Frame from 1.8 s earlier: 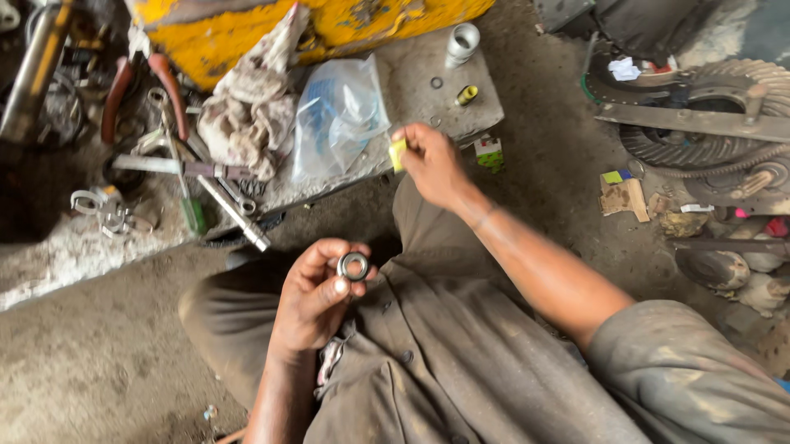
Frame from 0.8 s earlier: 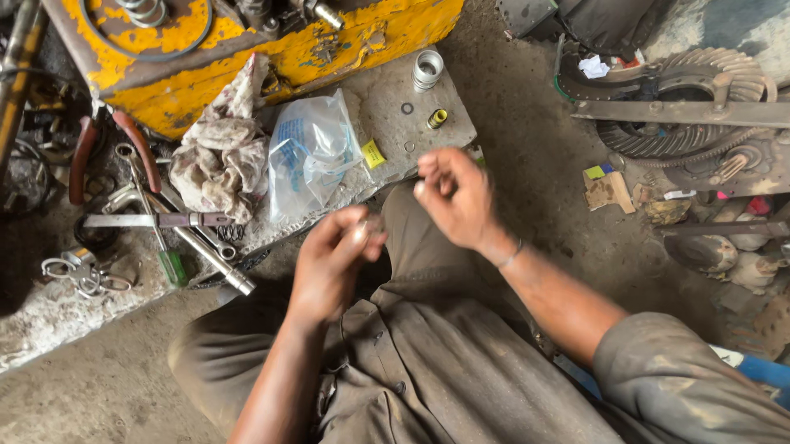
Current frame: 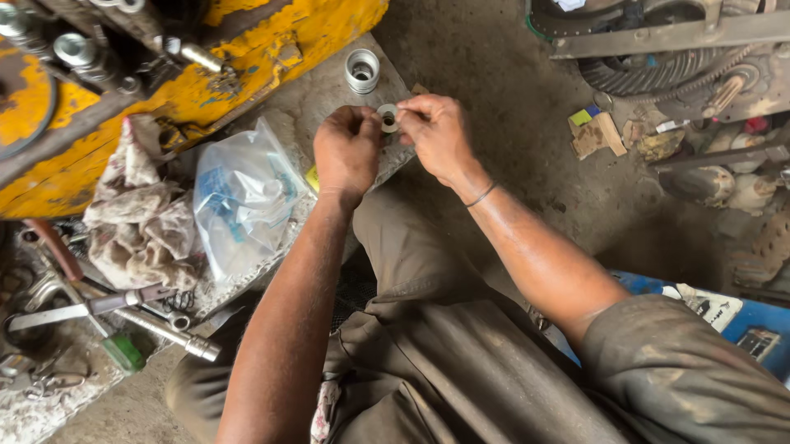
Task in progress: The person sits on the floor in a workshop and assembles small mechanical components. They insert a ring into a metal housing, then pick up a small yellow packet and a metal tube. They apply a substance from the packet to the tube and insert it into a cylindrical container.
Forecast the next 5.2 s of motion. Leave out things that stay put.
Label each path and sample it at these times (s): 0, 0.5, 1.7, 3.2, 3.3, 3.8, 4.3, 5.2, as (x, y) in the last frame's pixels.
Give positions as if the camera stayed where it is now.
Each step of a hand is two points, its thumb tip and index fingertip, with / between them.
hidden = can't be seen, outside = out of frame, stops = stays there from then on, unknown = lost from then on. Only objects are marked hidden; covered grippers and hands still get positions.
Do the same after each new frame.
left hand: (374, 113)/(378, 117) (371, 120)/(374, 122) (351, 151)/(341, 152) (377, 124)/(373, 115) (378, 125)/(372, 115) (369, 120)/(369, 116) (370, 121)/(370, 119) (366, 125)/(369, 126)
right hand: (398, 112)/(394, 111) (397, 117)/(394, 117) (424, 132)/(418, 133) (396, 122)/(401, 109) (394, 121)/(399, 109) (396, 123)/(392, 112) (395, 124)/(392, 116) (391, 122)/(389, 118)

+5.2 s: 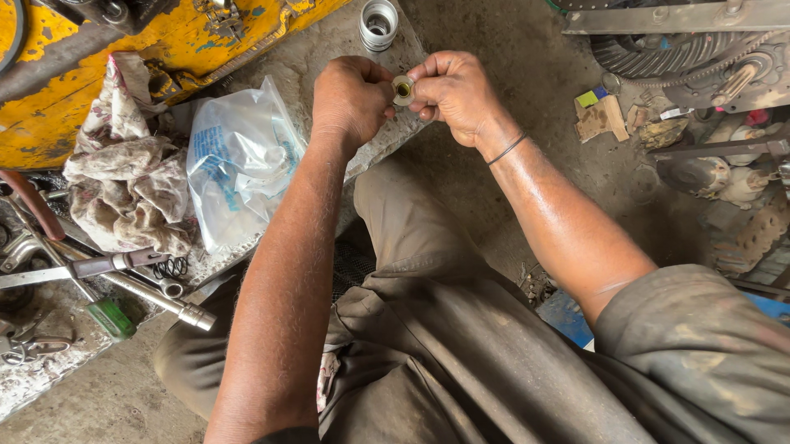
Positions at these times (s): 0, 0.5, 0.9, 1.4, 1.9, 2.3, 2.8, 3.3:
round metal ring with dark seal: (402, 90) (402, 91) (401, 91) (397, 87) (393, 88) (396, 94) (322, 233) (307, 326)
short brass-coloured metal tube: (402, 91) (402, 91) (402, 91) (402, 91) (402, 91) (398, 93) (321, 208) (329, 299)
left hand: (388, 88)/(391, 89) (385, 86)/(388, 87) (382, 87)/(386, 83) (382, 84)/(383, 87) (376, 86)/(379, 89) (380, 91)/(382, 86) (307, 239)/(294, 222) (294, 337)/(270, 315)
right hand: (413, 86)/(412, 81) (413, 87)/(414, 83) (413, 86)/(414, 82) (409, 83)/(409, 79) (408, 84)/(407, 79) (410, 94)/(404, 80) (342, 238)/(344, 233) (327, 344)/(303, 324)

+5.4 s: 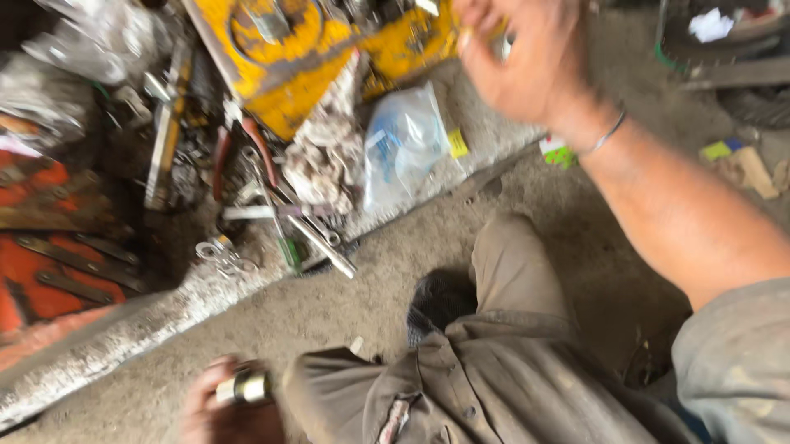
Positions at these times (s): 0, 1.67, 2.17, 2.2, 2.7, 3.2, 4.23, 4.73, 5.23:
round metal ring with dark seal: (237, 388) (297, 354) hidden hidden hidden hidden hidden hidden hidden
short brass-coloured metal tube: (253, 388) (309, 357) hidden hidden hidden hidden hidden hidden hidden
left hand: (243, 389)/(243, 367) (274, 363)/(290, 341) (439, 327)/(432, 330) (450, 332)/(438, 334) (485, 326)/(456, 310) (470, 321)/(456, 310) (466, 290)/(467, 292) (447, 267)/(440, 262) (441, 273)/(441, 272)

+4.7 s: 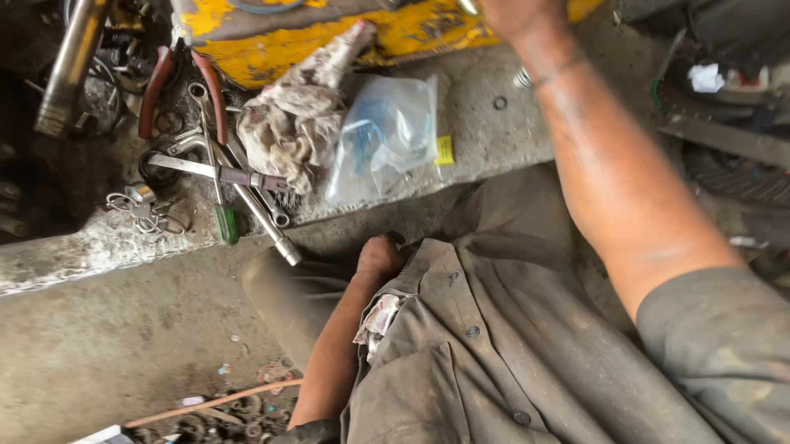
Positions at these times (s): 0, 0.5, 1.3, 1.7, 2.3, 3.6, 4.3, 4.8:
round metal ring with dark seal: hidden hidden hidden hidden hidden (347, 257) (260, 196) (265, 199)
small yellow packet: (444, 149) (444, 149) (453, 156) (435, 176) (403, 211) (374, 246) (288, 137) (268, 154)
short brass-coloured metal tube: hidden hidden (365, 260) (359, 257) (351, 253) (360, 256) (264, 185) (267, 210)
stained white rag: (296, 117) (296, 117) (296, 117) (296, 117) (296, 117) (296, 117) (279, 148) (287, 161)
left hand: (411, 246)/(404, 240) (406, 252)/(405, 251) (372, 276)/(372, 257) unknown

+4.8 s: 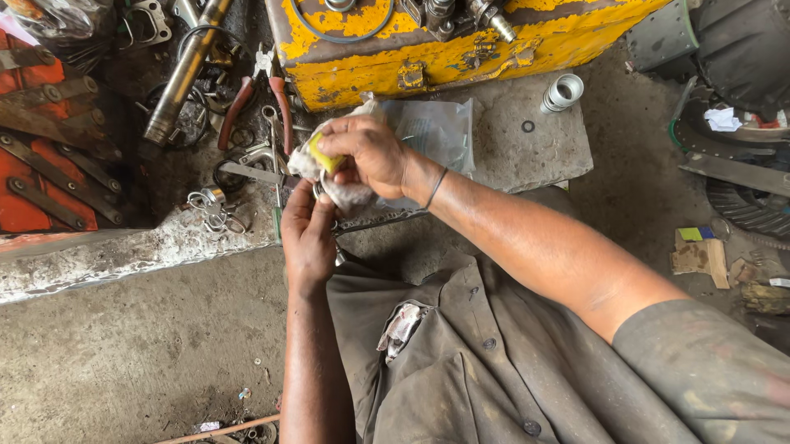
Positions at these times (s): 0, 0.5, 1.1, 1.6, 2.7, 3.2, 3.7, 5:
round metal ring with dark seal: (320, 190) (318, 225) (367, 245) (369, 246) (356, 239) (371, 243) (377, 252) (384, 274)
small yellow packet: (326, 152) (370, 161) (390, 233) (394, 226) (394, 232) (392, 229) (399, 235) (397, 248)
short brass-coloured metal tube: (319, 201) (323, 222) (380, 245) (380, 245) (366, 232) (370, 243) (377, 257) (382, 278)
left hand: (329, 193)/(329, 170) (303, 235)/(317, 204) (360, 260)/(369, 228) (370, 264)/(365, 229) (358, 256)/(350, 225) (350, 246)/(374, 224) (355, 249)/(384, 234) (366, 240)/(396, 260)
right hand: (323, 145)/(316, 153) (371, 159)/(369, 167) (394, 235)/(389, 226) (395, 230)/(391, 225) (397, 235)/(394, 226) (397, 232)/(392, 228) (398, 237)/(396, 230) (398, 250)/(393, 246)

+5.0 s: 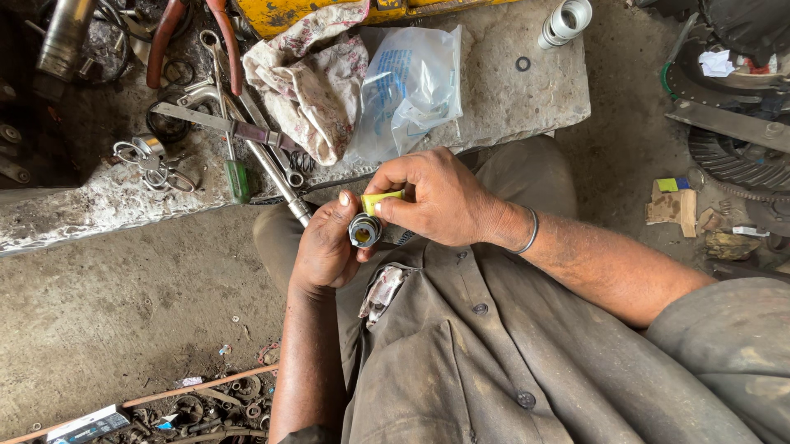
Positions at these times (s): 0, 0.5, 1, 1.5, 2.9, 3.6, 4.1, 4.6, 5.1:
round metal ring with dark seal: (364, 231) (359, 215) (349, 187) (355, 186) (379, 197) (365, 179) (363, 181) (371, 180) (374, 188)
small yellow packet: (381, 201) (392, 186) (388, 182) (392, 178) (477, 92) stops
short brass-coloured metal tube: (362, 234) (358, 218) (349, 188) (354, 184) (378, 193) (375, 171) (372, 174) (373, 166) (370, 174)
left hand: (344, 192)/(377, 215) (332, 197)/(364, 199) (337, 204)/(337, 185) (347, 204)/(343, 189) (356, 205)/(381, 176) (358, 194)/(355, 164) (360, 194)/(352, 167) (350, 184)/(364, 164) (349, 191)/(373, 174)
right hand: (381, 204)/(375, 199) (388, 192)/(384, 185) (385, 187)/(384, 181) (387, 179)/(387, 174) (431, 221)/(395, 163) (411, 215)/(386, 147) (409, 222)/(393, 146) (405, 222)/(377, 181) (408, 228)/(386, 165)

